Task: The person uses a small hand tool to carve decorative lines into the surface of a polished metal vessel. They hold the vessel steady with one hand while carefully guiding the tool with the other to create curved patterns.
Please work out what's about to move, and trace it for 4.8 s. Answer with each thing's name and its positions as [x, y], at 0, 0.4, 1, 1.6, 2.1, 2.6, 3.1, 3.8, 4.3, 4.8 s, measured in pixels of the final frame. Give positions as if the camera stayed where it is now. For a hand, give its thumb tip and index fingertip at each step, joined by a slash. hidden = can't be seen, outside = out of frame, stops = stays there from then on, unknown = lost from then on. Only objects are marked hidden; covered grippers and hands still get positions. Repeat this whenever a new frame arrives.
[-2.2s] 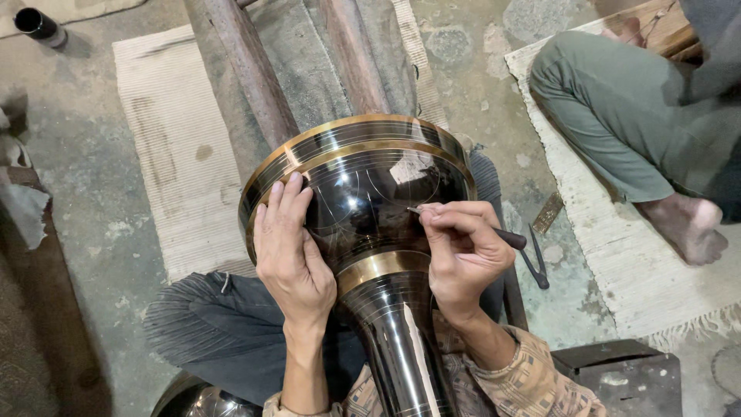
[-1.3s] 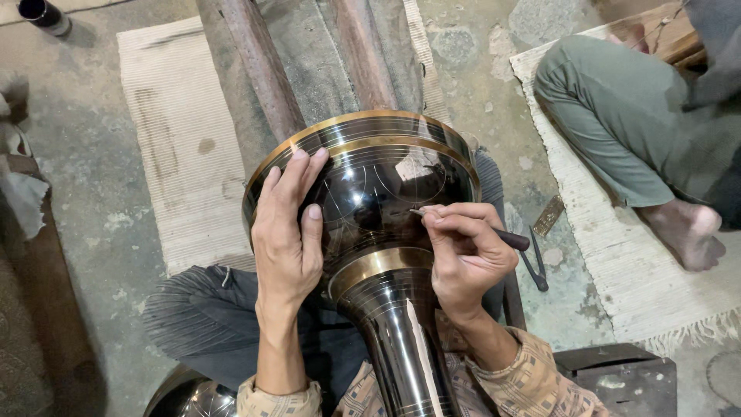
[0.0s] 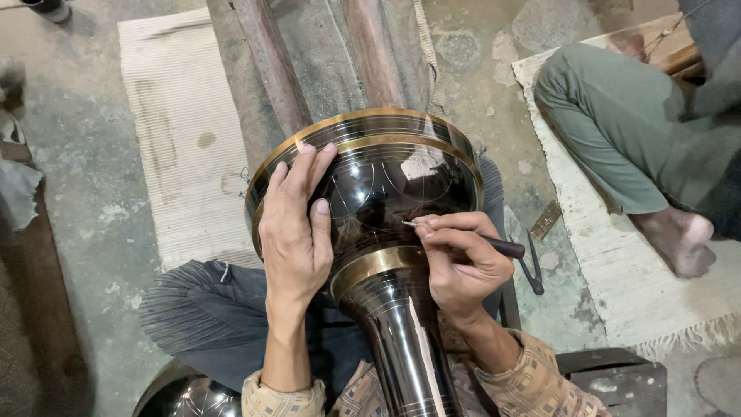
dark-handled engraving tool: [465, 237] [461, 242] [457, 214] [414, 172] [412, 175] [410, 170] [413, 173] [415, 176] [417, 179] [423, 181]
left hand: [319, 196]/[310, 146] [319, 196]/[311, 147] [320, 195]/[314, 150] [327, 196]/[324, 152] stops
right hand: [420, 226]/[425, 234] [414, 232]/[419, 240] [413, 216]/[415, 220] [383, 198]/[373, 204] [388, 201]/[374, 207] [396, 202]/[380, 208] [396, 206]/[382, 215] [397, 210]/[386, 217] [395, 212]/[386, 218] [405, 216]/[398, 222]

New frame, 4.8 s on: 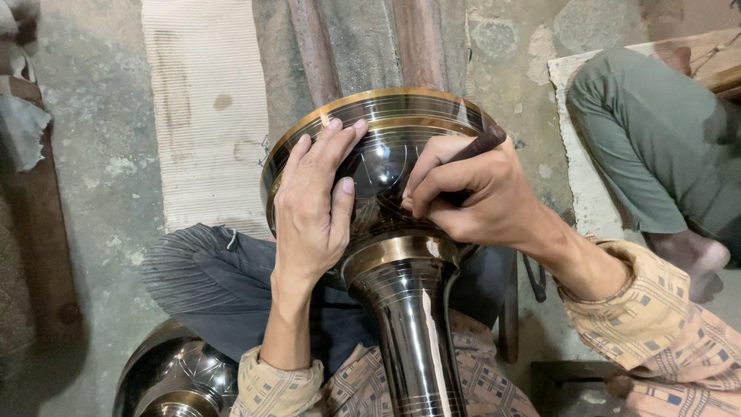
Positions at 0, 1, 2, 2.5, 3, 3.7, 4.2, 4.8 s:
dark-handled engraving tool: [454, 170] [469, 179] [507, 215] [506, 217] [501, 219] [495, 225] stops
right hand: [429, 204]/[422, 210] [440, 213]/[437, 217] [460, 196]/[470, 198] [459, 198]/[468, 204] [454, 201]/[461, 207] [443, 207]/[453, 213] stops

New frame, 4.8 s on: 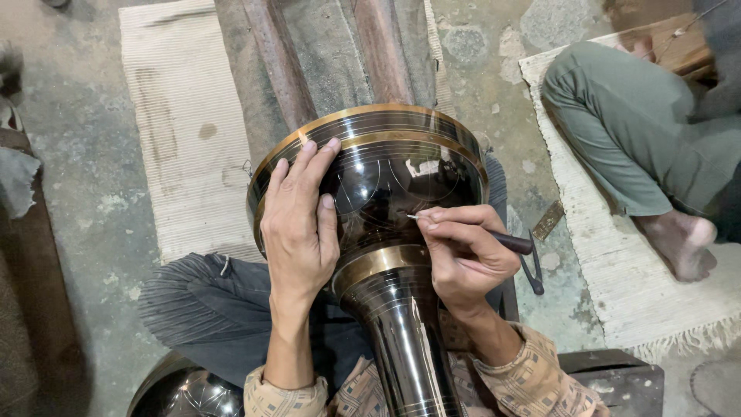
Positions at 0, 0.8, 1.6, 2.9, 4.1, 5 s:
dark-handled engraving tool: [471, 232] [467, 235] [460, 235] [514, 177] [466, 168] [465, 165]
left hand: [324, 193]/[329, 145] [324, 193]/[329, 145] [323, 194]/[328, 146] [444, 377]/[450, 372] [343, 185]/[320, 131] [344, 185]/[320, 130]
right hand: [422, 219]/[429, 223] [416, 225]/[423, 232] [409, 229]/[416, 237] [479, 163]/[475, 160] [415, 176]/[420, 159] [414, 169]/[425, 176]

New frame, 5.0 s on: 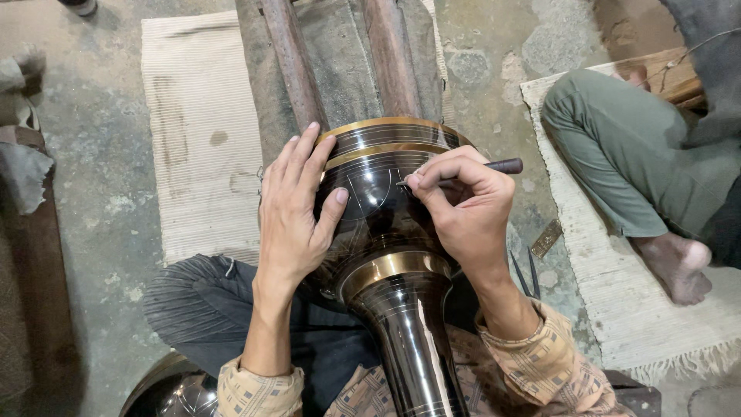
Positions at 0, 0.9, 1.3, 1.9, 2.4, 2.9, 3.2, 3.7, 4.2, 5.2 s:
dark-handled engraving tool: [460, 174] [461, 180] [461, 173] [460, 178] [461, 177] [463, 193] [463, 193] [465, 208] [465, 214] [440, 184]
left hand: [346, 188]/[327, 137] [338, 189]/[328, 143] [339, 190]/[331, 145] [337, 191]/[329, 143] [338, 190]/[330, 144] [337, 191]/[329, 146] [337, 190]/[329, 145] [338, 190]/[330, 146] [337, 191]/[329, 146] [336, 195]/[329, 158]
right hand: [412, 176]/[422, 183] [413, 183]/[422, 192] [413, 176]/[423, 184] [412, 182]/[424, 190] [412, 183]/[424, 192] [416, 199]/[428, 210] [417, 197]/[428, 208] [417, 211]/[427, 223] [417, 216]/[426, 230] [398, 208]/[408, 213]

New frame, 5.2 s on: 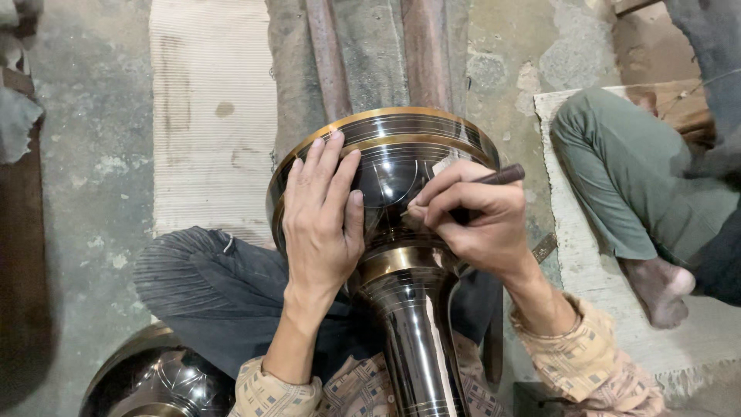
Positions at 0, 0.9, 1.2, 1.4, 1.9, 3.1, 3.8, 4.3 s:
black metal vase with brass bands: [394, 237] [387, 237] [386, 238] [387, 237] [389, 236] [396, 234] [403, 231] [410, 230]
dark-handled engraving tool: [465, 192] [446, 166] [446, 165] [448, 171] [457, 178] [471, 197] [507, 219] [504, 232]
right hand: [418, 211]/[430, 217] [404, 198]/[414, 205] [400, 195]/[410, 200] [406, 201]/[416, 210] [422, 205]/[426, 217] [436, 224]/[440, 232] [465, 210]/[477, 223] [464, 214]/[470, 226]

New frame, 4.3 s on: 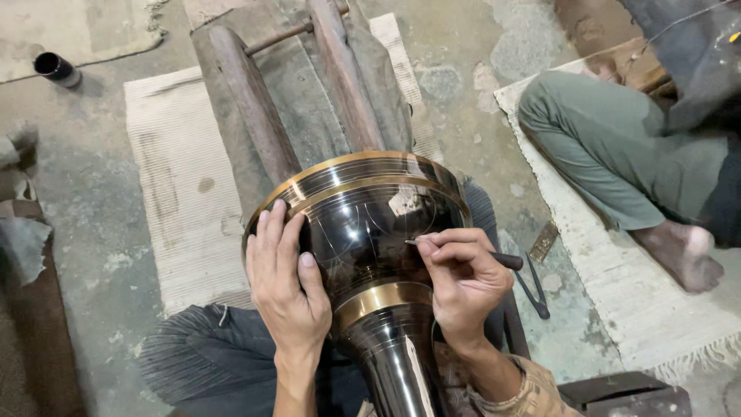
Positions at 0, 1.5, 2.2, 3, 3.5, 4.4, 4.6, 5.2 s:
dark-handled engraving tool: [465, 253] [464, 260] [460, 265] [443, 278] [417, 230] [389, 210] stops
right hand: [424, 242]/[431, 253] [421, 249]/[429, 261] [414, 257]/[423, 270] [397, 275]/[403, 285] [376, 249]/[381, 255] [363, 234]/[357, 243] [360, 235]/[358, 243] [367, 236]/[360, 245]

